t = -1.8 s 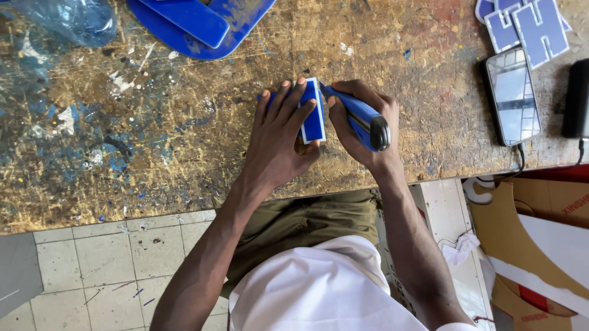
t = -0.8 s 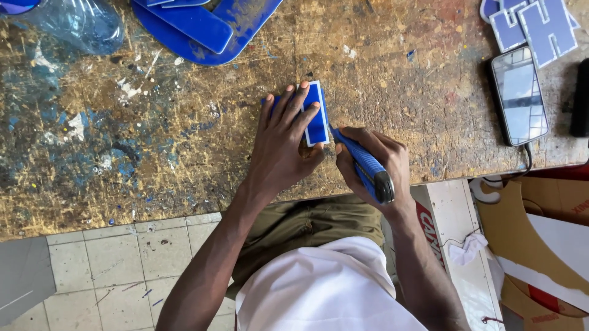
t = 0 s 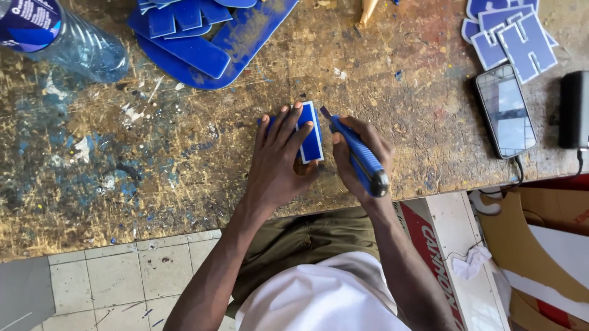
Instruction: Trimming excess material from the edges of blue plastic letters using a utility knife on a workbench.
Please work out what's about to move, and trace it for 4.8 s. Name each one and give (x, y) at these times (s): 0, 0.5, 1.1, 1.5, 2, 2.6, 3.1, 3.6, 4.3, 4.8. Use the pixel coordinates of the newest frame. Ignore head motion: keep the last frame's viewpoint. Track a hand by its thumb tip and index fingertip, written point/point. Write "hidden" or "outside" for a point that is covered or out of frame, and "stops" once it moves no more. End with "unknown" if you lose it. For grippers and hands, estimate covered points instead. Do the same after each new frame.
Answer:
blue utility knife: (356, 152) (342, 150) (362, 183) (379, 183) (380, 153) (369, 155) (336, 131) (322, 128) (310, 132) (356, 135)
white-edged blue letter I: (309, 132) (308, 132) (308, 130) (296, 124) (293, 124) (274, 105) (262, 114) (275, 133) (279, 155) (277, 156)
blue plastic letter R: (289, 131) (289, 131) (289, 131) (306, 132) (307, 131) (298, 134) (298, 134) (294, 129) (290, 132) (286, 132)
left hand: (315, 162)/(311, 123) (316, 164)/(310, 124) (314, 162)/(311, 123) (291, 144)/(300, 122) (315, 148)/(304, 124) (275, 139)/(279, 121) (275, 149)/(275, 142) (278, 162)/(270, 123) (293, 188)/(282, 150) (291, 186)/(279, 149)
right hand: (337, 132)/(338, 120) (326, 135)/(328, 122) (341, 170)/(339, 158) (370, 171)/(372, 162) (354, 187)/(395, 126) (371, 164)/(375, 133) (330, 151)/(335, 123) (314, 149)/(326, 112) (303, 159)/(310, 109) (389, 132)/(354, 110)

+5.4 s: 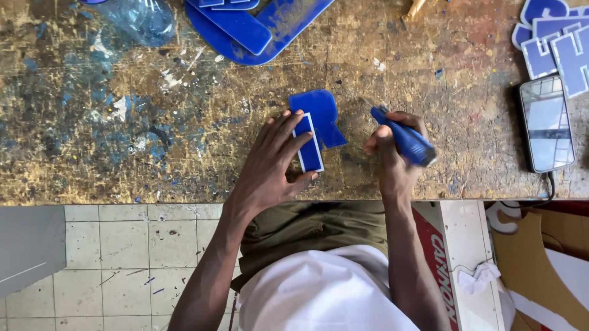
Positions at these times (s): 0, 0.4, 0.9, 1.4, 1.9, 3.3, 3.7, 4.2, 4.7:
blue utility knife: (401, 135) (386, 157) (360, 168) (358, 168) (356, 169) (354, 148) (356, 155) (354, 162) (347, 169)
right hand: (381, 127)/(389, 117) (365, 143)/(374, 125) (335, 151)/(339, 138) (334, 153)/(337, 138) (333, 153)/(336, 137) (328, 139)/(321, 124) (329, 144)/(322, 127) (328, 152)/(323, 133) (326, 154)/(319, 138)

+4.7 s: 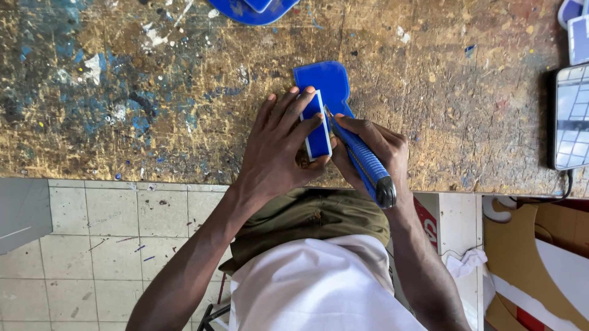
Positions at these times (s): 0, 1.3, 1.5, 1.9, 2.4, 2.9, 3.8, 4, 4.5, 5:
blue utility knife: (363, 159) (375, 164) (370, 164) (378, 151) (381, 150) (380, 151) (383, 146) (380, 148) (371, 156) (370, 155)
left hand: (327, 156)/(322, 118) (331, 159)/(321, 121) (335, 163)/(326, 123) (338, 162)/(325, 124) (338, 163)/(325, 125) (338, 162)/(325, 124) (336, 161)/(325, 123) (336, 161)/(325, 123) (333, 167)/(326, 127) (335, 162)/(328, 120)
right hand: (339, 140)/(333, 122) (350, 143)/(358, 121) (345, 143)/(354, 120) (347, 133)/(347, 112) (351, 129)/(346, 110) (351, 129)/(346, 109) (350, 129)/(345, 110) (352, 130)/(346, 112) (345, 137)/(344, 115) (343, 138)/(341, 115)

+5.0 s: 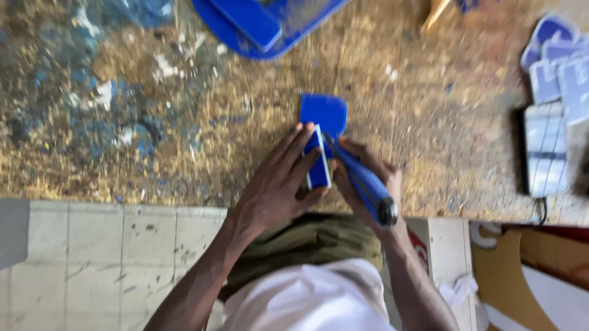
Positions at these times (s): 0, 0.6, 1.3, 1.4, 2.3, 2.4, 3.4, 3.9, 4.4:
blue utility knife: (363, 179) (375, 152) (377, 146) (375, 146) (359, 186) (360, 190) (380, 188) stops
white-edged blue letter I: (316, 158) (315, 159) (317, 157) (317, 158) (314, 158) (315, 158) (325, 161) (331, 162) (331, 161)
left hand: (330, 186)/(323, 147) (328, 189)/(317, 149) (328, 190)/(320, 147) (327, 190)/(320, 148) (323, 188)/(320, 146) (322, 188)/(319, 148) (335, 191)/(327, 150) (339, 193)/(334, 153) (337, 191)/(334, 153)
right hand: (338, 163)/(336, 143) (340, 143)/(336, 128) (343, 143)/(341, 129) (340, 144)/(340, 129) (332, 166)/(336, 153) (335, 171)/(338, 156) (355, 172)/(365, 152) (354, 168)/(363, 149) (352, 167)/(361, 147)

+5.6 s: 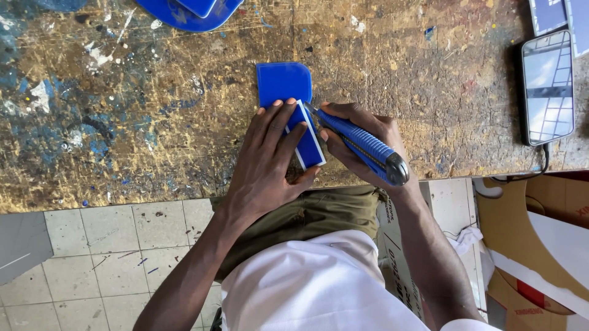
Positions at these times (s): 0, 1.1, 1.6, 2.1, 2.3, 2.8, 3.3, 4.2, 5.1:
blue utility knife: (361, 143) (363, 142) (359, 146) (349, 154) (351, 161) (357, 188) (391, 164) (448, 139) (362, 144)
white-edged blue letter I: (306, 135) (305, 135) (304, 135) (302, 136) (302, 136) (303, 136) (302, 140) (242, 140) (223, 117)
left hand: (319, 166)/(305, 123) (318, 167)/(306, 121) (317, 167)/(305, 123) (314, 165)/(304, 125) (317, 165)/(304, 124) (317, 165)/(304, 123) (315, 169)/(306, 116) (265, 169)/(236, 104) (268, 152)/(267, 114)
right hand: (322, 134)/(323, 109) (326, 131)/(328, 105) (323, 134)/(326, 111) (317, 136)/(320, 116) (319, 140)/(324, 124) (329, 171)/(328, 150) (362, 143)/(374, 121) (440, 137)/(435, 101) (316, 195)/(380, 117)

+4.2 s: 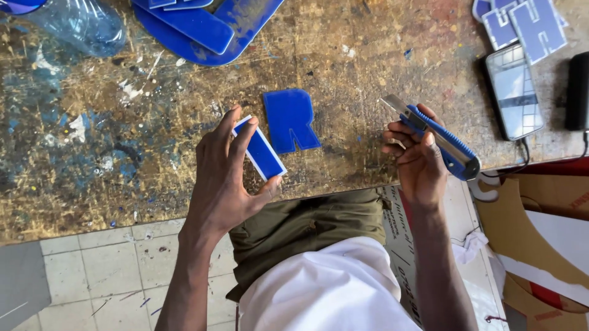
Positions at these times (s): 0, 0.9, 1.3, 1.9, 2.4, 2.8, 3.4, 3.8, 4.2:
blue utility knife: (434, 138) (361, 146) (315, 146) (358, 155) (371, 157) stops
white-edged blue letter I: (259, 149) (240, 132) stops
left hand: (278, 175)/(253, 118) (284, 156)/(278, 126) (319, 174)/(319, 154) (311, 147)/(312, 139) (305, 146)/(318, 146) (305, 149)/(319, 147) (305, 148)/(318, 146) (300, 151)/(321, 148) (302, 151)/(322, 149)
right hand: (427, 136)/(418, 108) (325, 197)/(375, 120) (306, 194)/(321, 136) (356, 166)/(343, 141) (358, 168)/(339, 155) stops

